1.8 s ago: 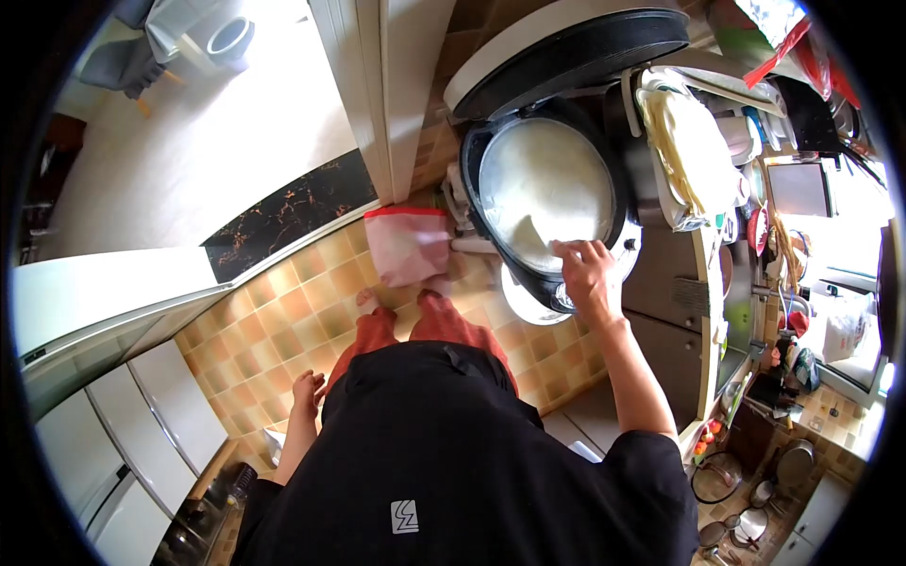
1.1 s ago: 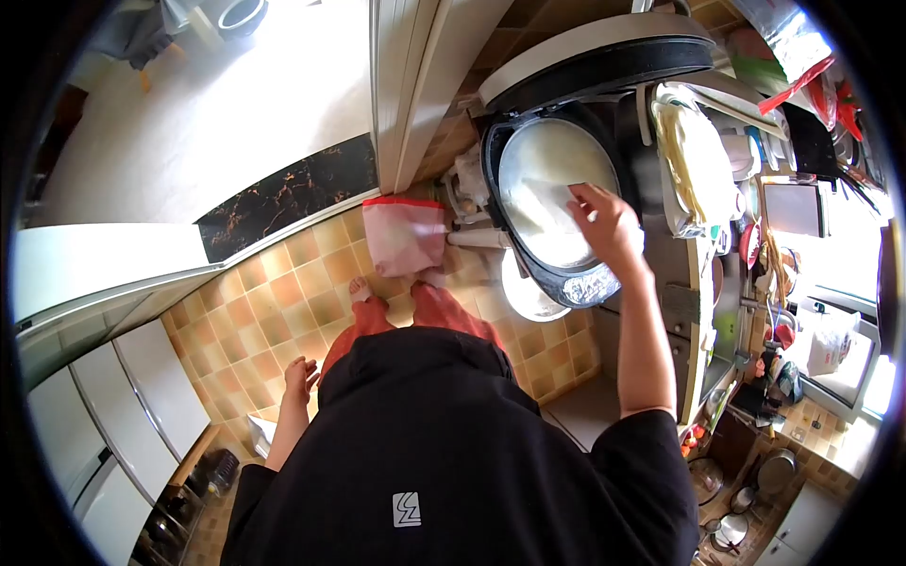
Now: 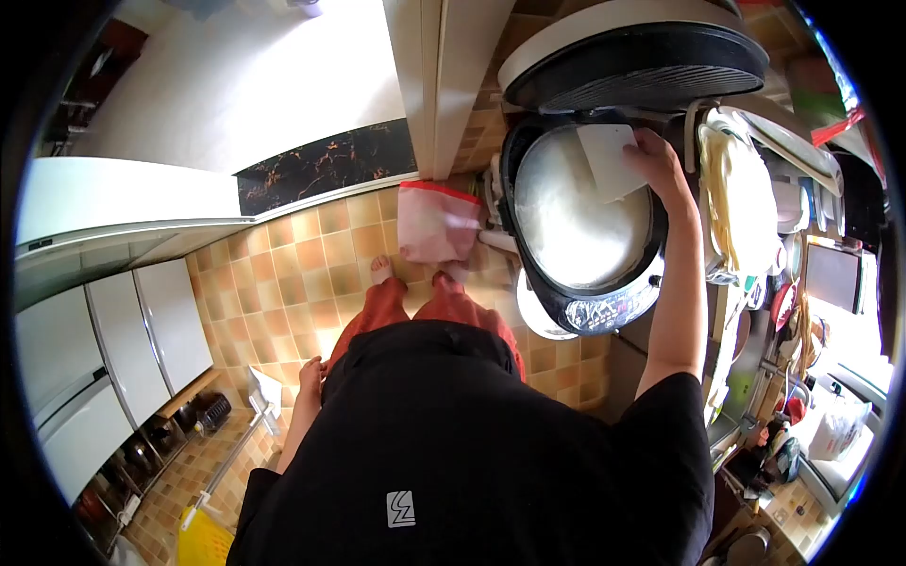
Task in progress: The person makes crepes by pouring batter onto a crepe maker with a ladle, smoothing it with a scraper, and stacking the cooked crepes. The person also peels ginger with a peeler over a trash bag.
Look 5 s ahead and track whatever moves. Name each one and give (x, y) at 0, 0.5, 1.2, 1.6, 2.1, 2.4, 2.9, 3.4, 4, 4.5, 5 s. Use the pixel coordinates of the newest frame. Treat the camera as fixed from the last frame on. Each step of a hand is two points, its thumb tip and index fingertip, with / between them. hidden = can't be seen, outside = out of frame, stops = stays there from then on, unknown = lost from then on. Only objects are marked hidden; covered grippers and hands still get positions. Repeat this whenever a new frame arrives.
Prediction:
white plastic scraper: (612, 161) (612, 258) (604, 155) (599, 177) (590, 213) (611, 194) (574, 220) (643, 352) (689, 353) (744, 266) (745, 269)
left hand: (319, 365)/(318, 354) (311, 335)/(312, 327) (314, 353)/(314, 342) (317, 338)/(318, 329) (312, 337)/(314, 328) (306, 336)/(308, 328) (307, 333)/(311, 326) (304, 300)/(307, 294) (351, 343)/(352, 350) (416, 388)/(410, 392) (425, 344)/(417, 345)
right hand: (624, 148)/(623, 140) (622, 237)/(615, 242) (620, 142)/(620, 130) (642, 195)/(643, 186) (600, 246)/(594, 229) (620, 225)/(612, 209) (586, 251)/(579, 236) (647, 383)/(650, 377) (687, 371)/(687, 365) (745, 279)/(743, 275) (720, 336)/(711, 333)

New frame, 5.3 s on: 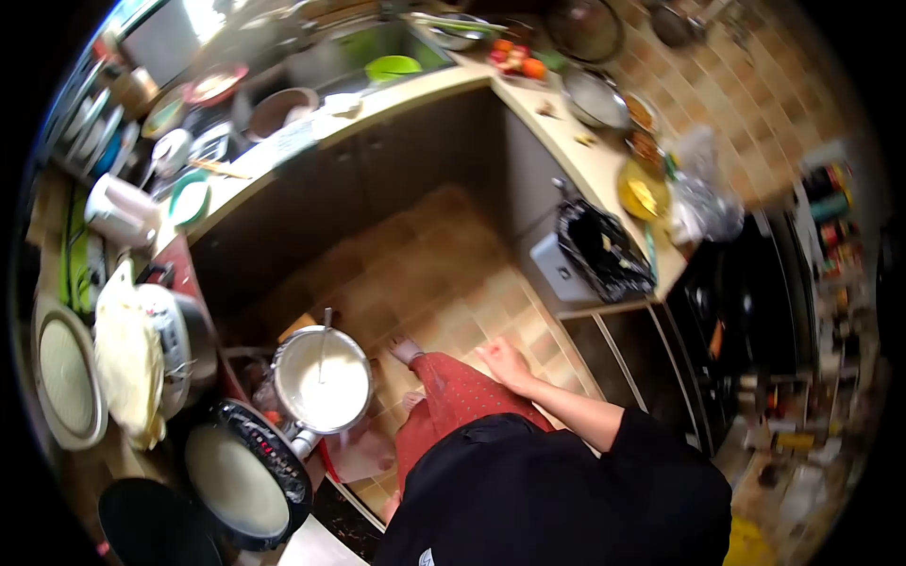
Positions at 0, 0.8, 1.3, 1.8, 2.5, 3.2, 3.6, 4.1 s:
teal vegetable peeler: (651, 246) (651, 246) (652, 244) (643, 282) (617, 239) (625, 251) (609, 266) (615, 260)
knobby piece of ginger: (546, 109) (546, 109) (546, 109) (548, 107) (608, 243) (597, 252) (602, 253) (593, 257)
left hand: (405, 494)/(404, 497) (441, 399)/(429, 386) (542, 168)/(530, 159) (553, 111)/(544, 109) (612, 251)/(603, 245) (599, 255)/(602, 260) (607, 253)/(608, 261) (595, 257)/(596, 268)
right hand: (479, 350)/(491, 353) (663, 268)/(664, 265) (659, 253)/(665, 253) (641, 285)/(640, 293) (618, 247)/(615, 252) (631, 255)/(636, 255) (623, 272)/(621, 277) (627, 266)/(625, 275)

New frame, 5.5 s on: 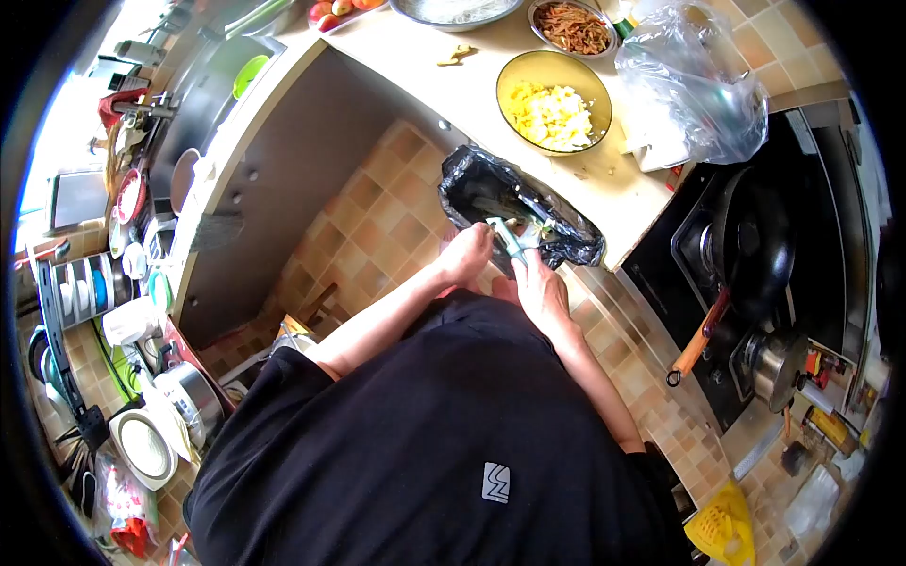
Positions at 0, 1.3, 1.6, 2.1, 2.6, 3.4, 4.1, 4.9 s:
teal vegetable peeler: (510, 242) (532, 240) (527, 239) (518, 237) (515, 240) (516, 233) (519, 236) (537, 229)
left hand: (493, 235)/(489, 234) (495, 233)/(498, 250) (498, 232)/(491, 244) (496, 236)/(490, 233) (486, 229)/(490, 242) (489, 224)/(493, 239) (489, 223)/(478, 236) (511, 247)/(517, 226)
right hand: (518, 261)/(526, 256) (536, 253)/(544, 255) (532, 250)/(540, 254) (522, 251)/(531, 252) (521, 256)/(530, 257) (521, 249)/(527, 249) (522, 245)/(529, 247) (519, 246)/(527, 242)

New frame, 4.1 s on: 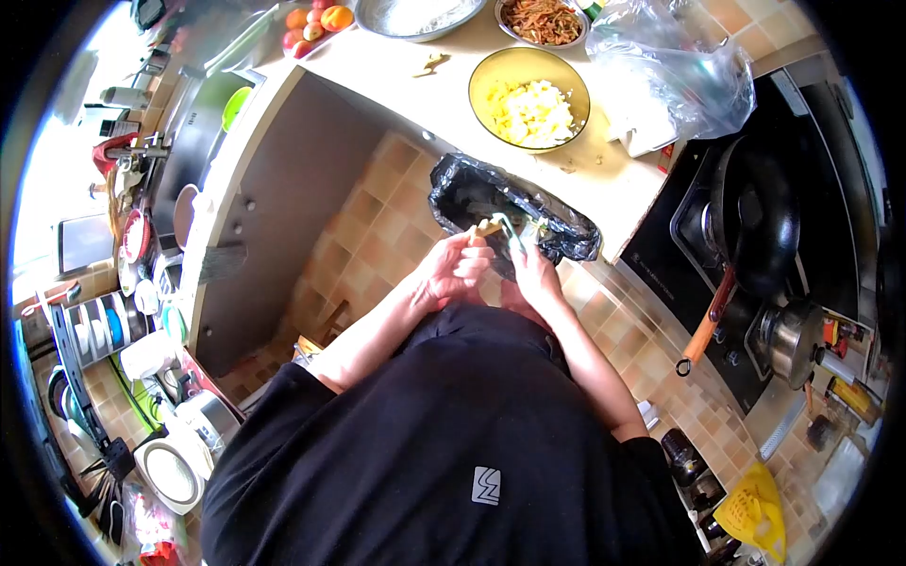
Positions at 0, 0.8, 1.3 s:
left hand: (478, 230)/(468, 244) (500, 252)/(506, 229) (491, 249)/(497, 257)

